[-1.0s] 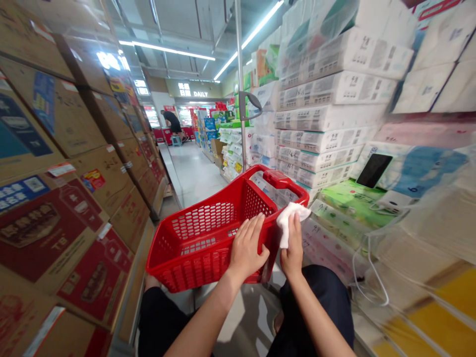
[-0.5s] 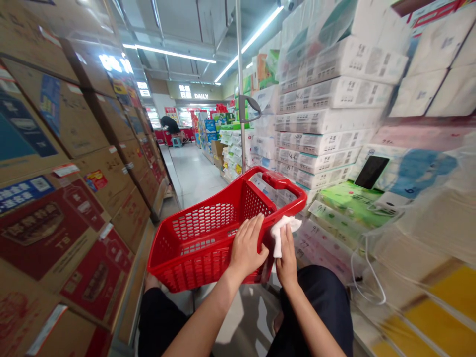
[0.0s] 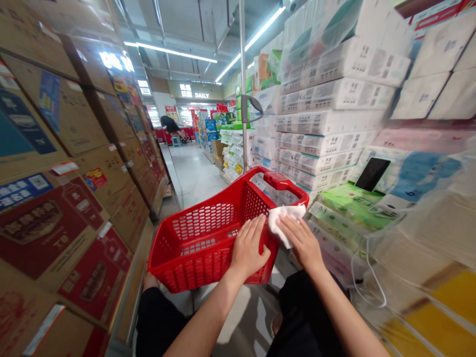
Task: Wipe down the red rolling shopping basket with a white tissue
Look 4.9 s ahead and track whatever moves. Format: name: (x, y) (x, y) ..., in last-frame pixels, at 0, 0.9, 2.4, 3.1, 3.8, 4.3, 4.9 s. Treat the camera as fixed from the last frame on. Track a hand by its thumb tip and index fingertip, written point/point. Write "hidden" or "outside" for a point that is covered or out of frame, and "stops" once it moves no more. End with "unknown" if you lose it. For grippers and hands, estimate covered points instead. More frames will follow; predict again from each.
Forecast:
red rolling shopping basket: (221, 234) (215, 232) (214, 231) (211, 221) (217, 216) stops
white tissue: (284, 219) (283, 211) (268, 214) (262, 202) (253, 206) (256, 199) (241, 206)
left hand: (262, 247)/(266, 217) (244, 241)/(252, 218) (238, 240)/(249, 219) (247, 234)/(240, 210) (245, 228)/(236, 204) (236, 227)/(230, 206) (233, 228)/(227, 214)
right hand: (293, 236)/(280, 222) (291, 219)/(277, 206) (281, 228)/(262, 219) (270, 224)/(253, 208) (258, 227)/(240, 210) (262, 218)/(246, 201) (250, 227)/(231, 208)

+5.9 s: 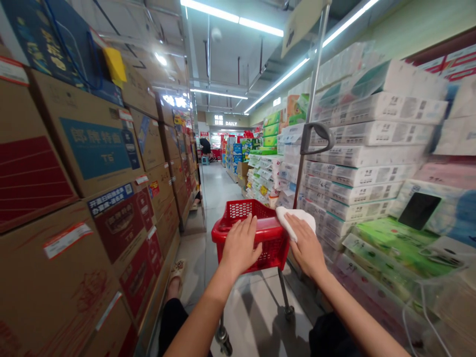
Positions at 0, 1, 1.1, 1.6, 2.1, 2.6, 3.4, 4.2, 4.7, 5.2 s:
red rolling shopping basket: (254, 234) (256, 232) (256, 232) (259, 232) (261, 231) (256, 235) (262, 238) (266, 239) stops
white tissue: (296, 220) (297, 222) (284, 228) (287, 225) (312, 215) (307, 219) (314, 225) (307, 232) (313, 229) (310, 244)
left hand: (258, 242)/(257, 218) (259, 244)/(262, 219) (260, 244)/(262, 219) (260, 242)/(263, 219) (263, 242)/(265, 219) (254, 245)/(259, 222) (248, 242)/(254, 218) (259, 243)/(262, 213) (252, 238)/(261, 217) (294, 255)/(298, 241)
right hand: (291, 238)/(283, 216) (286, 247)/(285, 225) (277, 251)/(277, 230) (283, 247)/(281, 226) (307, 232)/(312, 212) (308, 233)/(302, 214) (314, 235)/(309, 222) (310, 254)/(300, 232) (319, 241)/(311, 225) (302, 258)/(293, 246)

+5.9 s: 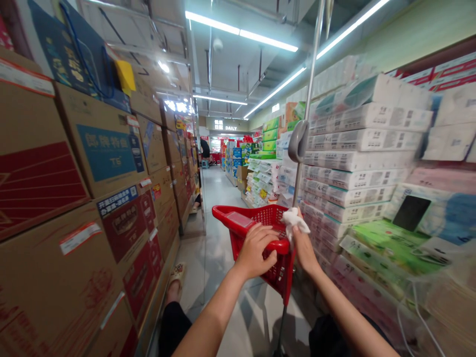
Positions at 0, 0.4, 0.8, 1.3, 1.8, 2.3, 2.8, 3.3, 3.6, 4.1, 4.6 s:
white tissue: (293, 232) (285, 225) (284, 225) (285, 244) (276, 232) (261, 232) (265, 238) (251, 237) (267, 244) (266, 242) (252, 242)
left hand: (276, 252)/(283, 241) (265, 244)/(271, 240) (254, 238)/(260, 237) (252, 233)/(256, 235) (264, 241)/(262, 234) (249, 239)/(248, 220) (246, 248)/(246, 227) (241, 254)/(242, 230) (241, 256)/(242, 234) (241, 256)/(242, 234) (242, 254)/(244, 229)

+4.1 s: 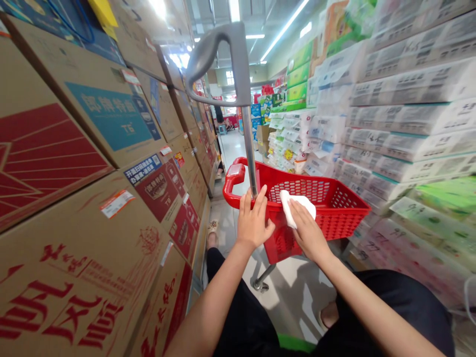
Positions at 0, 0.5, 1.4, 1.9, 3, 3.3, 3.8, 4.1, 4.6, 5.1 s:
white tissue: (297, 206) (281, 206) (309, 212) (295, 210) (300, 210) (305, 216) (329, 218) (316, 214) (318, 214) (308, 213)
left hand: (268, 220)/(268, 198) (269, 218)/(270, 193) (263, 218)/(265, 192) (264, 219)/(267, 197) (270, 218)/(273, 199) (276, 219)/(274, 200) (277, 224)/(279, 202) (285, 228)/(292, 204) stops
right hand: (293, 225)/(286, 203) (275, 219)/(270, 195) (305, 223)/(293, 201) (292, 229)/(281, 203) (295, 227)/(285, 202) (292, 226)/(288, 201) (312, 230)/(306, 204) (312, 233)/(301, 206) (314, 233)/(302, 207) (302, 229)/(293, 205)

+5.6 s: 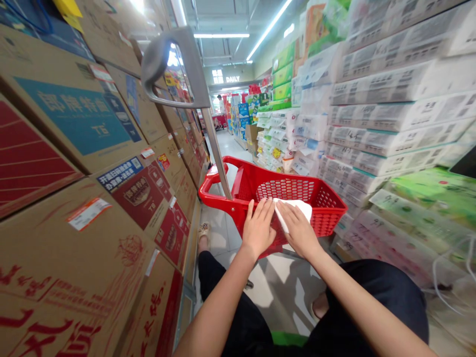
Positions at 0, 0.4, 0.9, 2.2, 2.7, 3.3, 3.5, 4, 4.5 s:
red rolling shopping basket: (278, 206) (277, 205) (277, 205) (269, 207) (267, 207) (266, 205) stops
white tissue: (294, 211) (301, 213) (317, 215) (298, 217) (310, 222) (304, 217) (311, 219) (306, 219) (324, 225)
right hand: (289, 229)/(279, 205) (293, 229)/(286, 204) (304, 226)/(298, 202) (287, 231)/(280, 208) (293, 232)/(292, 207) (295, 236)/(286, 211) (309, 236)/(299, 213) (304, 238)/(294, 213) (314, 237)/(309, 212)

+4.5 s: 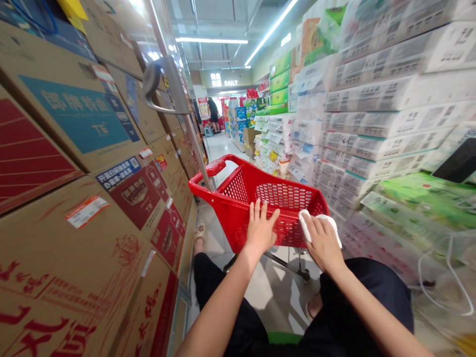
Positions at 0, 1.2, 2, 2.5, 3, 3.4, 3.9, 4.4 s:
red rolling shopping basket: (260, 204) (258, 206) (259, 206) (258, 207) (257, 206) (255, 205) (256, 203) (248, 204)
white tissue: (318, 225) (317, 230) (311, 231) (318, 235) (308, 232) (305, 234) (306, 228) (289, 238)
left hand: (274, 233)/(278, 211) (275, 239)/(281, 214) (272, 237)/(280, 215) (275, 241)/(286, 219) (270, 237)/(281, 218) (267, 236)/(276, 216) (276, 242)/(285, 220) (266, 246)/(273, 224)
right hand: (308, 237)/(304, 213) (317, 249)/(307, 224) (307, 248)/(298, 222) (318, 254)/(310, 231) (308, 249)/(297, 225) (303, 254)/(292, 228) (307, 241)/(301, 221) (290, 259)/(275, 235)

